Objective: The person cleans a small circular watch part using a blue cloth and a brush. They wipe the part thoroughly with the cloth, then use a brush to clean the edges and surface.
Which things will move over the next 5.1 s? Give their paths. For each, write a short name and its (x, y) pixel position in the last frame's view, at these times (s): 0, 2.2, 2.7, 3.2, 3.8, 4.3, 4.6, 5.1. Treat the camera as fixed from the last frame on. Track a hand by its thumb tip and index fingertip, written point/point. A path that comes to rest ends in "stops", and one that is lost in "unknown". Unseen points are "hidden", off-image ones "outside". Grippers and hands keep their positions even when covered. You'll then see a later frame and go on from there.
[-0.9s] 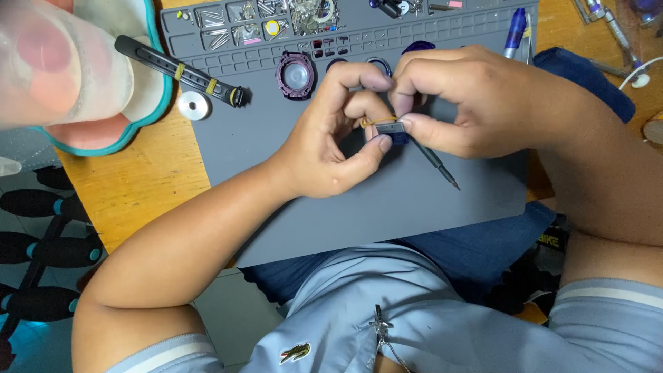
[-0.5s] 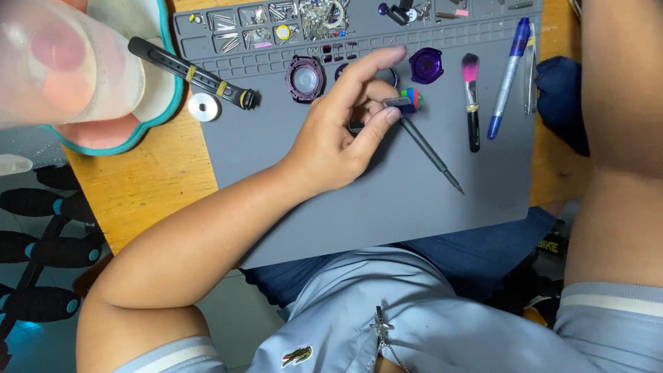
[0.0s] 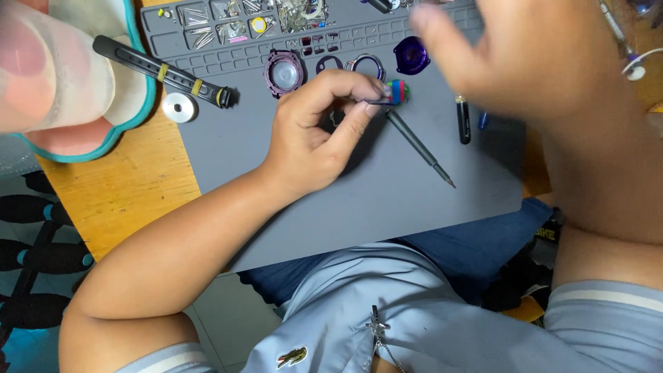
small dark blue watch part: (381, 103) (369, 96) (372, 91) (361, 81) (368, 81) (354, 73) (360, 69) (347, 57)
yellow rubber band: hidden hidden hidden hidden (387, 70) (370, 68) (364, 85) (359, 74)
left hand: (368, 102)/(371, 97) (370, 99)/(372, 95) (372, 95)/(375, 91) (362, 91)/(363, 84) (365, 85)/(367, 84) (354, 75)/(354, 78) (354, 76)/(357, 72) (342, 64)/(348, 64)

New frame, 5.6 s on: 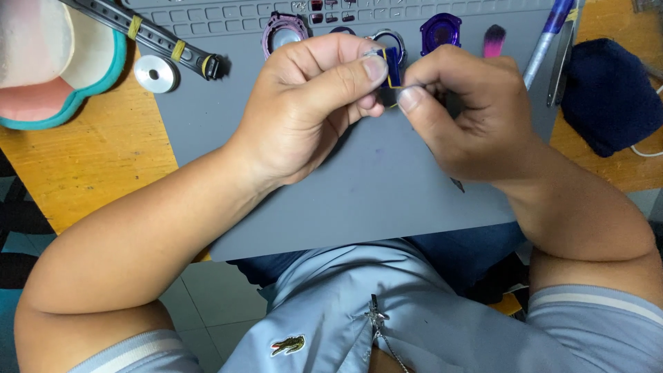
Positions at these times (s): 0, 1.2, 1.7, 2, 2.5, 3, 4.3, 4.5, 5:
small dark blue watch part: (388, 64) (375, 51) (379, 53) (404, 97) (413, 130) (400, 95) (418, 133) (404, 101) (397, 75)
yellow rubber band: (391, 83) (373, 99) (384, 92) (411, 115) (421, 117) (401, 110) (427, 116) (411, 116) (394, 89)
left hand: (376, 69)/(387, 71) (364, 52)/(373, 53) (367, 55)/(373, 57) (395, 98)/(400, 105) (412, 127)/(401, 140) (401, 102)/(393, 113) (415, 130)/(401, 138) (406, 110)/(392, 120) (384, 77)/(388, 82)
right hand: (408, 92)/(413, 106) (390, 162)/(384, 165) (427, 115)/(420, 133) (467, 71)/(462, 96) (456, 65)/(447, 93) (417, 122)/(408, 128) (465, 78)/(463, 28) (452, 126)/(469, 80) (411, 123)/(426, 152)

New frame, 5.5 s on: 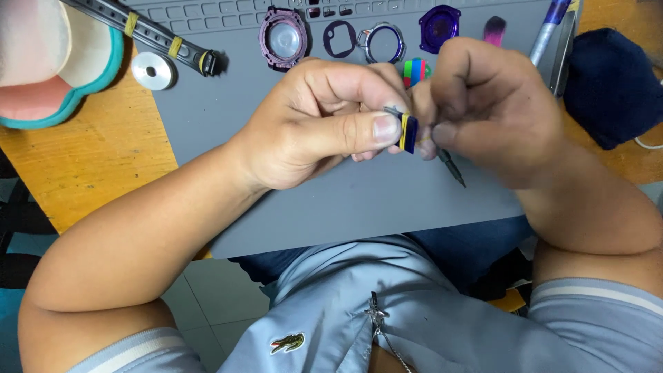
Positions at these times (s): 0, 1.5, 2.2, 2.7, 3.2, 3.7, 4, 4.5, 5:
small dark blue watch part: (406, 131) (390, 72) (380, 59) (410, 132) (402, 123) (393, 92) (382, 78) (386, 86) (374, 67)
yellow rubber band: (403, 132) (388, 84) (381, 76) (410, 127) (406, 117) (405, 99) (392, 96) (379, 96) (379, 77)
left hand: (390, 126)/(402, 130) (376, 71)/(383, 74) (365, 62)/(373, 67) (401, 129)/(400, 131) (400, 120)/(393, 126) (394, 105)/(388, 111) (383, 83)/(381, 92) (373, 85)/(379, 93) (361, 64)/(370, 71)
right hand: (433, 134)/(453, 113) (423, 130)/(423, 141) (422, 146)/(430, 139) (501, 100)/(482, 51) (526, 114)/(480, 17) (486, 165)/(487, 122) (449, 185)/(463, 169) (394, 183)/(405, 169) (394, 136)/(412, 115)

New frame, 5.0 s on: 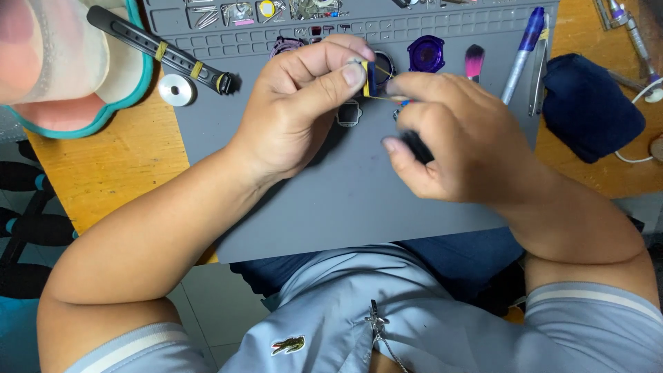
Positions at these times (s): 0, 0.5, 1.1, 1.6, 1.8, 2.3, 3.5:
small dark blue watch part: (368, 78) (379, 106) (386, 144) (394, 125) (387, 100) (377, 65) (366, 61)
yellow rubber band: (373, 87) (383, 127) (398, 150) (409, 123) (395, 101) (378, 84) (382, 73)
left hand: (357, 76)/(365, 82) (370, 100)/(376, 110) (379, 138)/(388, 146) (388, 122)/(391, 127) (377, 96)/(387, 99) (368, 66)/(371, 69) (363, 69)/(363, 69)
right hand: (388, 139)/(402, 121) (377, 205)/(394, 174) (418, 229)/(413, 196) (472, 81)/(449, 66) (551, 76)/(473, 10) (563, 115)/outside (392, 56)/(400, 53)

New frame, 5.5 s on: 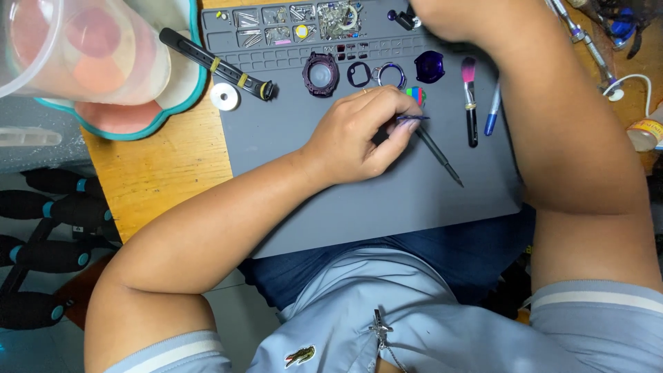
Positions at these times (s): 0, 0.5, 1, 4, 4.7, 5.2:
small dark blue watch part: (412, 118) (405, 113) (397, 81) hidden hidden hidden
left hand: (412, 119)/(419, 116) (403, 115)/(408, 111) (398, 87)/(399, 82) (403, 138)/(382, 131) (400, 126)/(392, 100) (403, 211)/(389, 192)

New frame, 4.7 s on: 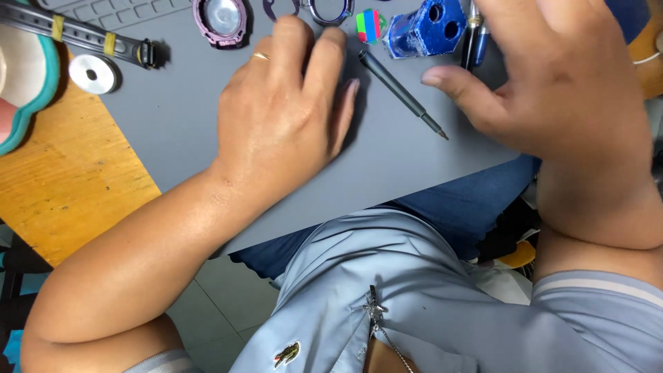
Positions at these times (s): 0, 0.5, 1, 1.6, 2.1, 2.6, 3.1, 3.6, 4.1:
round silver metal disc: (92, 74) (92, 74) (97, 74) (300, 84) (444, 31) (449, 34) (445, 31) stops
left hand: (350, 79)/(330, 43) (370, 194)/(350, 170) (149, 114)/(58, 88) (304, 134)/(280, 69) (454, 70)/outside (457, 82)/outside (350, 88)/(323, 14) (212, 37)/(191, 45) (181, 33)/(156, 63)

